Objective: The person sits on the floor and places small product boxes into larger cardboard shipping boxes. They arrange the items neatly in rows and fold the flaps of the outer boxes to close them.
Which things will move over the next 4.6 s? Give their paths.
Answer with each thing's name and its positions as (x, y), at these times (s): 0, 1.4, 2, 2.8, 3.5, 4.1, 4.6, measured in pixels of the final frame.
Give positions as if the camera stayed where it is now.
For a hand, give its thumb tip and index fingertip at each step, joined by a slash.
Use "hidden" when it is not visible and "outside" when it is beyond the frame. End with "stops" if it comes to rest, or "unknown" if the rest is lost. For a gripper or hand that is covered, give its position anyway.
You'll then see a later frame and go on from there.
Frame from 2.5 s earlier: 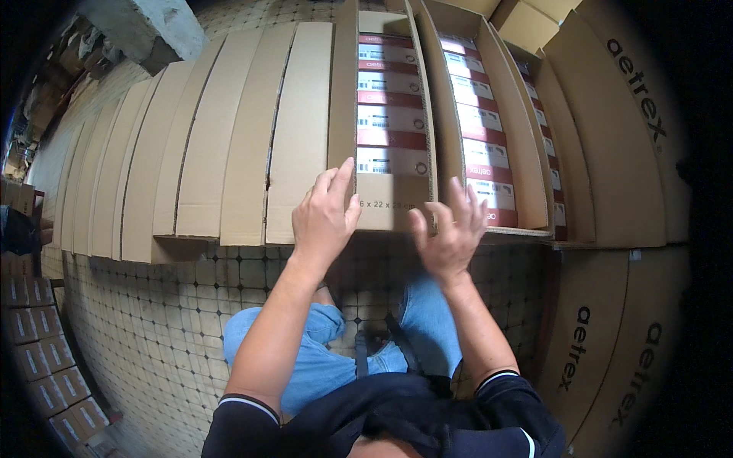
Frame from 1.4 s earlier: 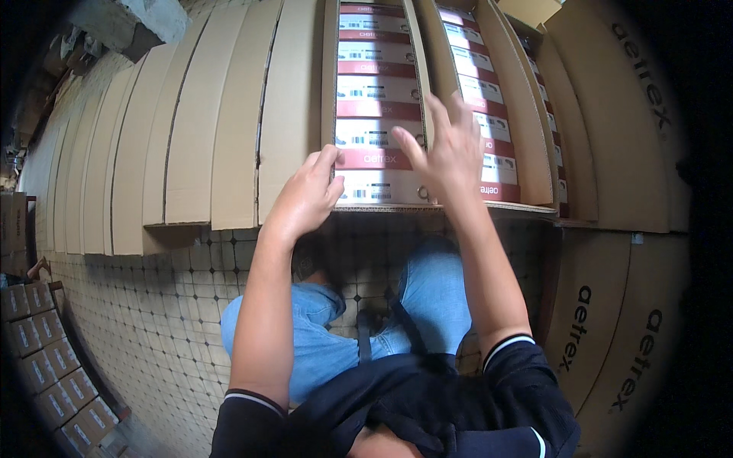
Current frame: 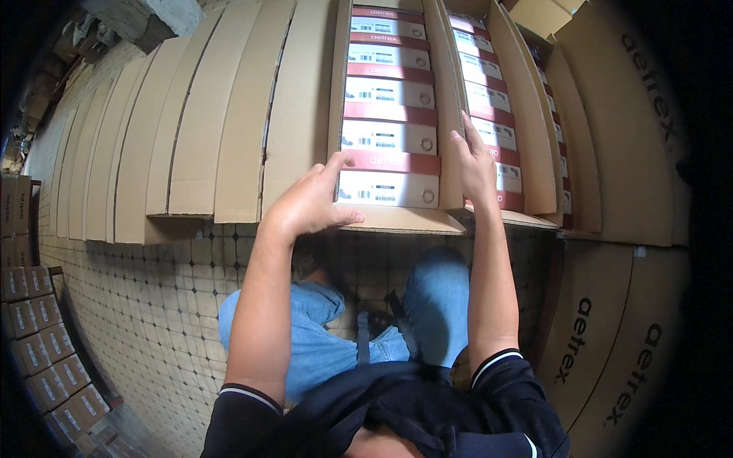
long cardboard carton of shoe boxes: (389, 114) (392, 105) (397, 102) (402, 99) (390, 80) (383, 83) (369, 85)
left hand: (358, 218)/(347, 166) (358, 219)/(350, 170) (366, 169)/(352, 117) (332, 144)/(338, 121) (336, 142)/(340, 119) (313, 160)/(304, 137) (297, 171)/(299, 150)
right hand: (456, 134)/(465, 114) (455, 135)/(465, 114) (455, 142)/(465, 120) (409, 5)/(404, 13) outside (361, 257)/(340, 229) (284, 256)/(273, 219)

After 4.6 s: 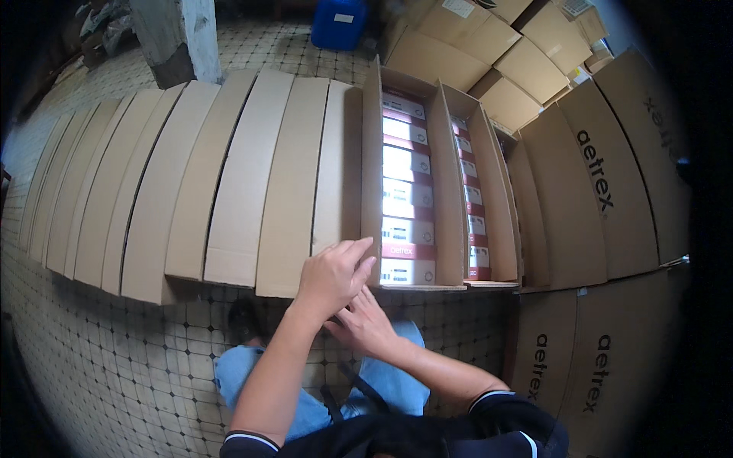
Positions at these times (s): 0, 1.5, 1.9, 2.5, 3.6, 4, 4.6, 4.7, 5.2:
long cardboard carton of shoe boxes: (317, 183) (310, 192) (319, 194) (320, 181) (317, 183) (316, 181) (315, 183) (317, 184) (319, 204)
left hand: (367, 263)/(363, 245) (260, 282)/(257, 258) (265, 268)/(255, 267) (261, 221)/(252, 231) (263, 251)/(254, 249) (279, 258)/(271, 229) (287, 235)/(276, 213) (286, 244)/(276, 215) (290, 287)/(280, 227)
right hand: (330, 326)/(326, 296) (334, 283)/(328, 259) (363, 272)/(361, 269) (383, 215)/(378, 210) (288, 229)/(301, 213) (291, 242)/(302, 224) (297, 295)/(302, 273) (298, 291)/(305, 272) (368, 196)/(368, 164)

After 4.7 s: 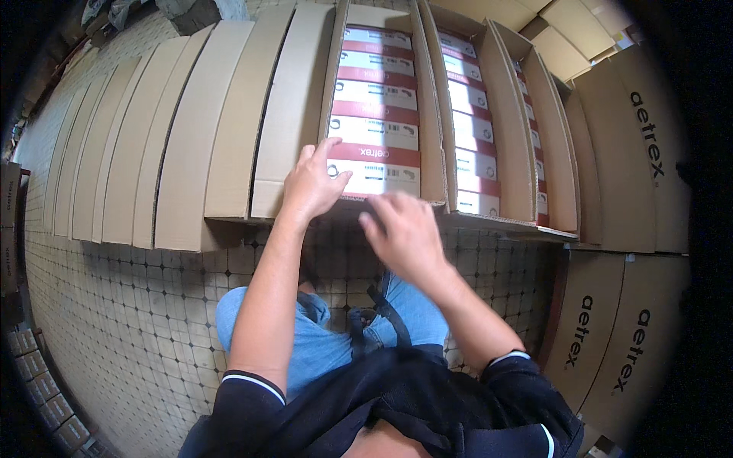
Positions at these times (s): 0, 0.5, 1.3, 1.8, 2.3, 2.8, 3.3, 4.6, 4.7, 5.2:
long cardboard carton of shoe boxes: (376, 112) (380, 132) (383, 114) (383, 113) (376, 97) (383, 107) (383, 104) (387, 101) (386, 98) (355, 68)
left hand: (347, 173)/(334, 142) (352, 222)/(340, 154) (353, 166)/(348, 141) (350, 141)/(351, 119) (349, 130)/(355, 107) (338, 135)/(341, 117) (342, 136)/(346, 119) (348, 134)/(349, 116) (350, 135)/(348, 117) (340, 136)/(342, 119)
right hand: (366, 224)/(373, 202) (433, 125)/(433, 91) (433, 128)/(432, 98) (432, 121)/(432, 99) (416, 95)/(420, 72) (404, 10)/(400, 26) (397, 19)/(391, 22) (412, 23)/(407, 31) (418, 19)/(405, 29) unknown

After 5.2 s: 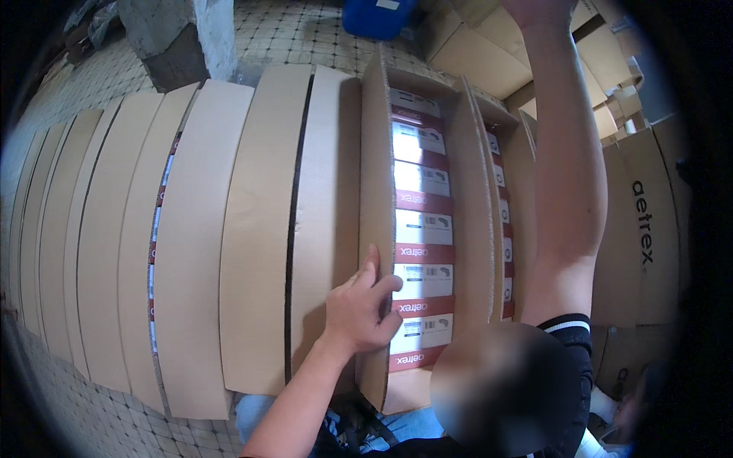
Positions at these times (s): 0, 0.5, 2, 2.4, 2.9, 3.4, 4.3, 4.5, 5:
long cardboard carton of shoe boxes: (421, 229) (420, 235) (415, 240) (417, 236) (428, 263) stops
long cardboard carton of shoe boxes: (294, 223) (294, 223) (294, 223) (287, 230) (286, 231) (294, 241) (295, 209) (296, 208) (295, 202)
left hand: (391, 310)/(393, 287) (387, 292)/(390, 267) (297, 360)/(294, 334) (264, 369)/(241, 333) (240, 361)/(225, 354) (230, 356)/(215, 352) (164, 187)/(155, 204) stops

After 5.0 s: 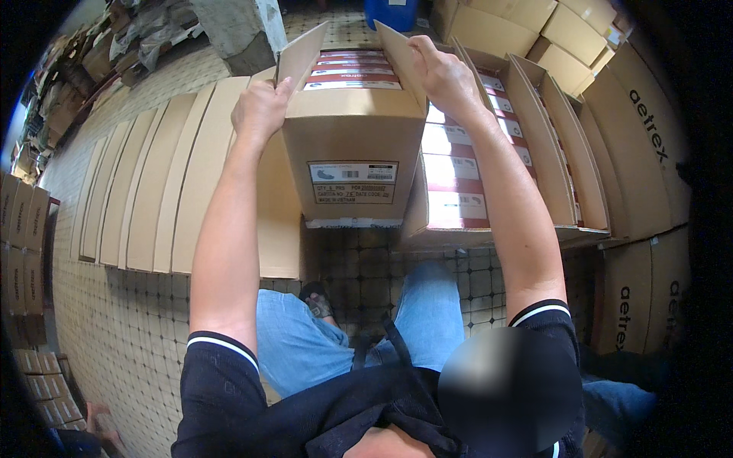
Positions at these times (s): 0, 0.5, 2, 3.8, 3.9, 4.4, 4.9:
long cardboard carton of shoe boxes: (354, 120) (355, 133) (351, 144) (356, 141) (356, 139) (360, 136) (359, 121)
left hand: (290, 80)/(274, 99) (313, 204)/(301, 213) (321, 206)/(314, 186) (319, 224)/(316, 193) (320, 222)/(315, 192) (326, 147)/(323, 123) (319, 159)/(326, 135)
right hand: (414, 52)/(416, 44) (408, 194)/(405, 177) (363, 193)/(375, 183) (409, 165)/(421, 148) (408, 163)/(420, 147) (409, 171)/(420, 155) (376, 101)/(383, 99)

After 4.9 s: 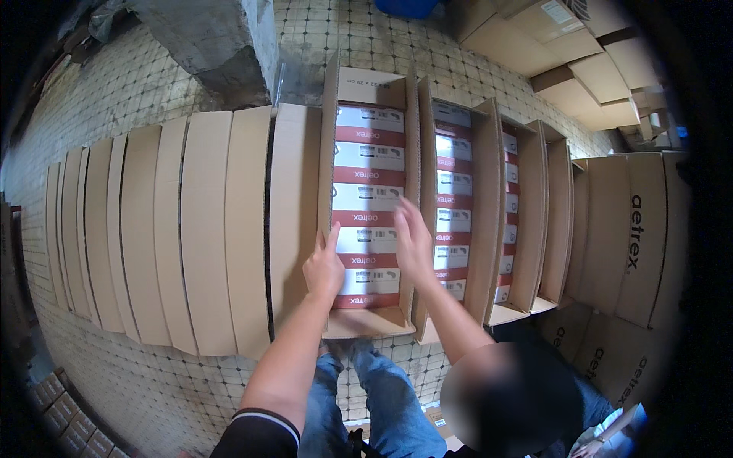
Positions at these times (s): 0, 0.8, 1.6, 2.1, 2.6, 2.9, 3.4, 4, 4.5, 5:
long cardboard carton of shoe boxes: (369, 200) (364, 185) (375, 202) stops
long cardboard carton of shoe boxes: (268, 223) (268, 223) (268, 223) (294, 225) (295, 217) (290, 225) (293, 229) (290, 237) (290, 230) (291, 218)
left hand: (328, 253)/(335, 224) (318, 265)/(324, 239) (322, 316)/(310, 280) (270, 351)/(256, 317) (258, 343)/(244, 316) (249, 336)/(239, 334) (201, 329)/(197, 313) (199, 334)/(200, 327) (247, 345)/(233, 341) (240, 325)/(234, 302)
right hand: (399, 216)/(404, 200) (393, 8)/(375, 10) (316, 374)/(326, 359) (290, 354)/(296, 326) (307, 336)/(314, 326) (319, 339)/(324, 334) (319, 338)/(352, 319) (312, 349)/(343, 322) (315, 338)/(324, 330) (261, 315)/(270, 300)

